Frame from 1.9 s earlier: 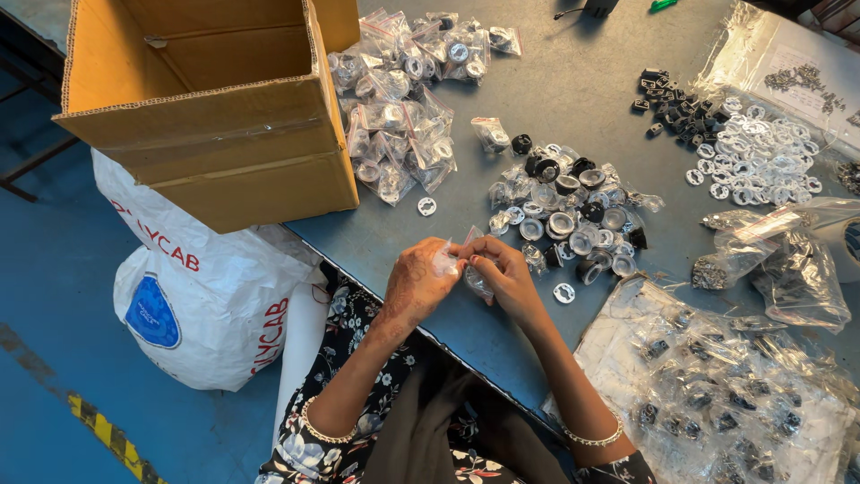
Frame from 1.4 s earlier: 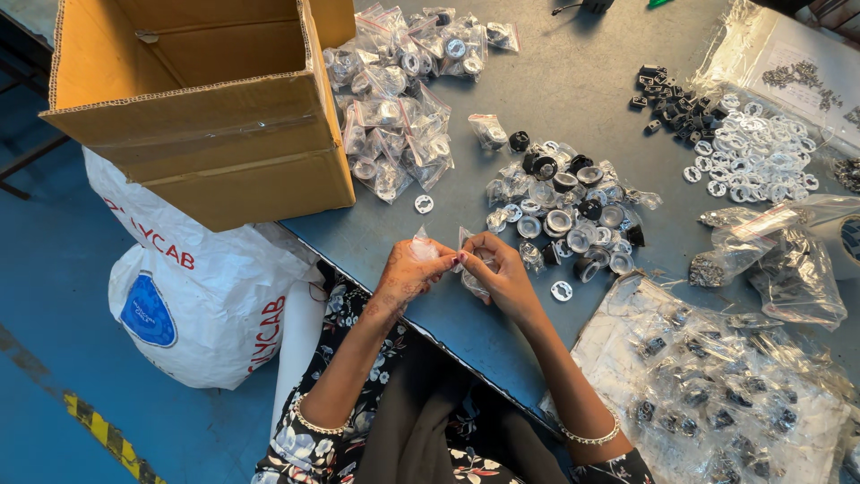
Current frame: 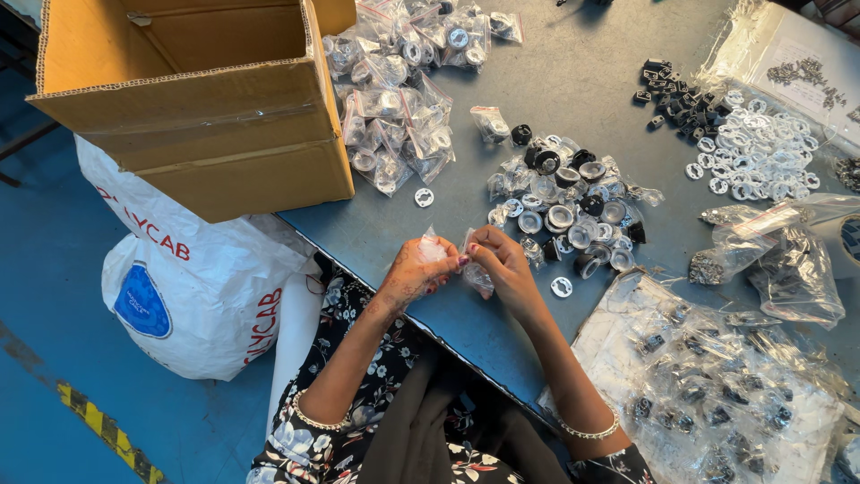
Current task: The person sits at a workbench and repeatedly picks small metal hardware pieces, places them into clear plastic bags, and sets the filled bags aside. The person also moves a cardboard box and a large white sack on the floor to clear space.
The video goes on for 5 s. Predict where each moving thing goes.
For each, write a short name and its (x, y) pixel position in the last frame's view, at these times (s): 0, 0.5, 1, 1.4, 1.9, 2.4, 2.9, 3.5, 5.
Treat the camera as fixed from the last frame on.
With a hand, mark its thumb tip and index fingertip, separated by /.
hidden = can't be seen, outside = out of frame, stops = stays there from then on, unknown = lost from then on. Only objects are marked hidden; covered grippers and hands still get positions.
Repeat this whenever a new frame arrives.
crumpled bunch of clear plastic bags: (430, 250) (443, 262) (426, 239) (401, 231) (402, 235) (468, 219) (508, 199) (499, 201) (355, 201)
small clear zip bag: (476, 269) (475, 268) (456, 255) (448, 231) (462, 230) (510, 216) (557, 203) (541, 201) hidden
plastic-wrapped clear lens: hidden hidden hidden (477, 272) (488, 261) (528, 244) (612, 224) (564, 232) hidden
left hand: (461, 260)/(454, 262) (462, 263)/(457, 255) (438, 238)/(428, 226) (428, 223)/(424, 218) (436, 237)/(437, 234) (485, 222)/(474, 217) (528, 197)/(529, 188) (534, 218)/(535, 186) (367, 195)/(368, 193)
right hand: (474, 246)/(470, 252) (472, 246)/(470, 253) (456, 260)/(458, 271) (476, 242)/(463, 230) (489, 231)/(483, 238) (541, 210)/(535, 222) (613, 203)/(611, 197) (588, 204)/(577, 205) (430, 199)/(445, 187)

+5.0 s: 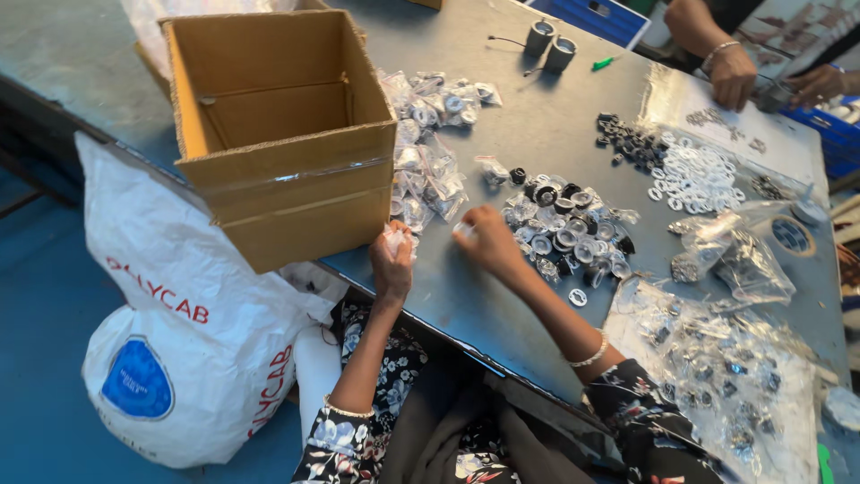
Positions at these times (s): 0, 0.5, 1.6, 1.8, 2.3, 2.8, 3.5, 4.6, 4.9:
crumpled bunch of clear plastic bags: (396, 242) (396, 241) (451, 252) (456, 251) (439, 240) (452, 250) (458, 251) (474, 263) (444, 250)
white plastic ring disc: (464, 230) (567, 196) hidden hidden hidden hidden hidden hidden hidden
clear zip bag with white ring: hidden hidden (472, 255) (477, 257) (479, 234) (472, 231) (471, 240) (468, 239) (485, 236)
left hand: (407, 236)/(406, 234) (410, 223)/(407, 248) (461, 255)/(461, 245) (464, 256)/(458, 250) (470, 245)/(465, 244) (479, 246)/(476, 247) (481, 251)/(473, 252) (484, 258)/(477, 247) (471, 242)/(465, 231)
right hand: (456, 235)/(466, 224) (554, 190)/(563, 184) (480, 251)/(477, 244) (483, 255)/(480, 248) (485, 246)/(492, 238) (480, 246)/(482, 243) (485, 243)/(477, 243) (482, 252)/(478, 239) (495, 241)/(489, 229)

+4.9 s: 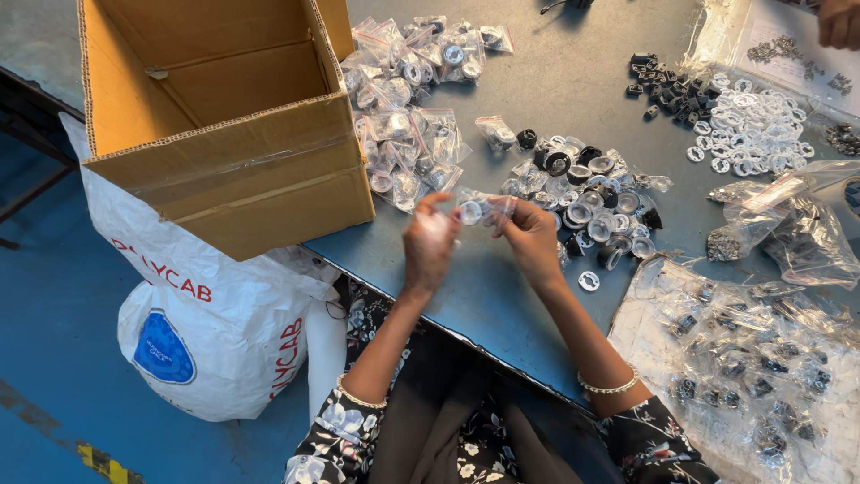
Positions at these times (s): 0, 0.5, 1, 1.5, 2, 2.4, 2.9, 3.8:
crumpled bunch of clear plastic bags: (433, 227) (421, 224) (414, 218) (420, 221) (423, 223) (438, 226) stops
clear zip bag with white ring: (481, 211) (473, 217) (467, 208) (468, 208) (473, 220) (477, 229) (481, 215) (464, 225)
left hand: (462, 219)/(457, 206) (455, 215)/(451, 218) (443, 205)/(437, 213) (447, 210)/(444, 211) (452, 213)/(448, 215) (463, 225)/(461, 222) (460, 212)/(454, 211) (450, 209)/(456, 205)
right hand: (493, 217)/(487, 201) (483, 223)/(484, 211) (511, 203)/(508, 198) (526, 203)/(512, 197) (501, 218)/(491, 219) (486, 232)/(478, 225) (502, 219)/(494, 210) (476, 235)/(478, 191)

